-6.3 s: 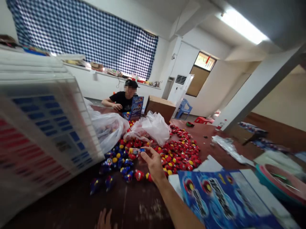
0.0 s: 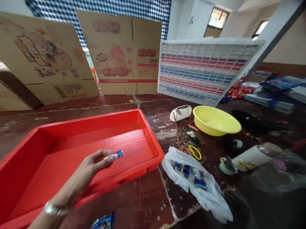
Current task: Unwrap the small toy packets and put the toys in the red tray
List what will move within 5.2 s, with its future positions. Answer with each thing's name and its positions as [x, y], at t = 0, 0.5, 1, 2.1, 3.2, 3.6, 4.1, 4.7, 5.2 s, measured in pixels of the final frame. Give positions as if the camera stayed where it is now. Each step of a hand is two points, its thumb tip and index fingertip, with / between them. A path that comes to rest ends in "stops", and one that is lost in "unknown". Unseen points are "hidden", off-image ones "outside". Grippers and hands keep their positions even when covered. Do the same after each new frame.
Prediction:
small yellow-capped tube with blue label: [115, 156] [139, 154] [133, 182] [137, 147] [149, 160] [145, 184] [145, 184] [145, 184] [150, 185]
red plastic tray: [79, 159] [79, 159] [79, 159] [79, 159] [79, 159] [88, 160] [81, 170] [91, 170] [82, 170]
left hand: [113, 157]/[112, 156] [135, 156]/[129, 149] [130, 180]/[125, 163] [138, 150]/[136, 147] [151, 161]/[154, 163] [135, 173]/[131, 176] [107, 213]/[117, 215] [138, 184]/[144, 185] [146, 193]/[151, 198]

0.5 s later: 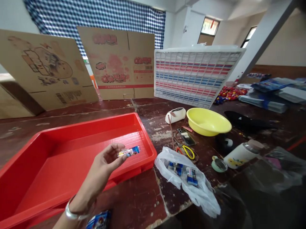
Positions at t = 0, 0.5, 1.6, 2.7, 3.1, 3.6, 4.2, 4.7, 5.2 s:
small yellow-capped tube with blue label: [129, 152] [122, 174] [130, 147] [144, 161] [138, 182] [138, 182] [138, 182] [144, 184] [140, 176]
red plastic tray: [76, 162] [76, 162] [76, 162] [76, 162] [87, 162] [79, 172] [89, 172] [81, 173] [81, 173]
left hand: [127, 154]/[123, 149] [121, 174]/[117, 160] [131, 150]/[130, 148] [146, 162]/[149, 164] [130, 173]/[127, 176] [102, 210]/[112, 213] [133, 184]/[139, 185] [141, 192]/[145, 197] [137, 178]/[142, 176]

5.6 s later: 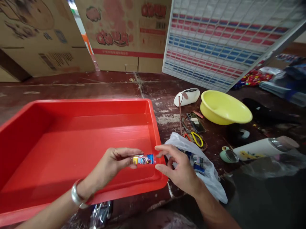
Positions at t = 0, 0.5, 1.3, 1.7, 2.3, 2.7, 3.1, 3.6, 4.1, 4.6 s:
small yellow-capped tube with blue label: [143, 160] [129, 172] [109, 189] [107, 188] [98, 191] [102, 187] [96, 198] [96, 203] [95, 205] [92, 208]
left hand: [137, 160]/[142, 153] [123, 171]/[125, 159] [116, 174]/[121, 173] [113, 174]/[118, 178] [100, 175]/[113, 175] [98, 159]/[111, 172] [97, 176]/[111, 180] [105, 187]/[116, 182] [105, 189]/[112, 188] [102, 194]/[108, 192]
right hand: [157, 165]/[157, 148] [143, 163]/[142, 155] [126, 157]/[126, 156] [119, 155]/[123, 157] [113, 155]/[117, 158] [119, 160]/[115, 154] [120, 162]/[113, 156] [120, 164]/[112, 156] stops

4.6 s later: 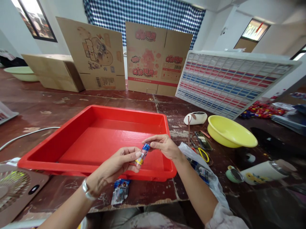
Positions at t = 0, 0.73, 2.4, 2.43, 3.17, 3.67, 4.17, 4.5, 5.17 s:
small yellow-capped tube with blue label: [143, 154] [142, 152] hidden hidden [93, 126] [91, 125] stops
left hand: [143, 154]/[142, 159] [138, 159]/[136, 150] unknown

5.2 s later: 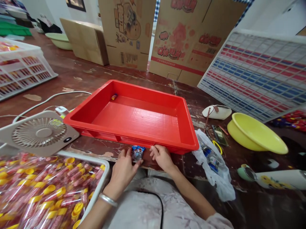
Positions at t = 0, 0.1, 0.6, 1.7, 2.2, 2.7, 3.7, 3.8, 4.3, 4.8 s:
clear yellow-capped tube of pink candy: hidden hidden hidden hidden hidden [80, 177] [128, 162] [127, 162] [129, 159] [132, 151]
blue printed wrapper sleeve: [138, 153] [138, 153] [139, 152] [152, 150] [145, 147] [139, 146] [138, 146] [137, 146] [136, 144] [136, 147]
left hand: [140, 160]/[131, 148] [140, 159]/[132, 147] [141, 162]/[132, 149] [43, 190]/[43, 198] [64, 184]/[72, 184] [85, 174]/[84, 168] [134, 162]/[127, 160] [134, 161]/[123, 159] [135, 165]/[126, 159] [126, 156]/[126, 149]
right hand: [151, 147]/[149, 152] [151, 144]/[149, 151] [142, 150]/[147, 156] [152, 151]/[152, 152] [144, 147]/[143, 149] [139, 144]/[139, 147] [132, 152]/[133, 150] [131, 156]/[130, 153] [135, 150]/[131, 144] [133, 153]/[127, 150]

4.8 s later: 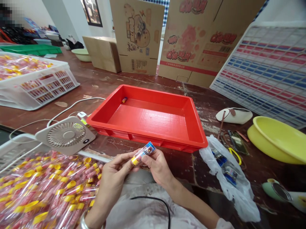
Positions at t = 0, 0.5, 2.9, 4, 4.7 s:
clear yellow-capped tube of pink candy: [142, 155] [139, 155] [126, 101] stops
blue printed wrapper sleeve: [145, 151] [143, 151] [127, 100] stops
clear yellow-capped tube of pink candy: hidden hidden hidden [103, 170] [133, 171]
right hand: [142, 158]/[137, 154] [137, 158]/[134, 154] [150, 155]/[157, 160] [153, 152]/[156, 158] [144, 152]/[145, 156]

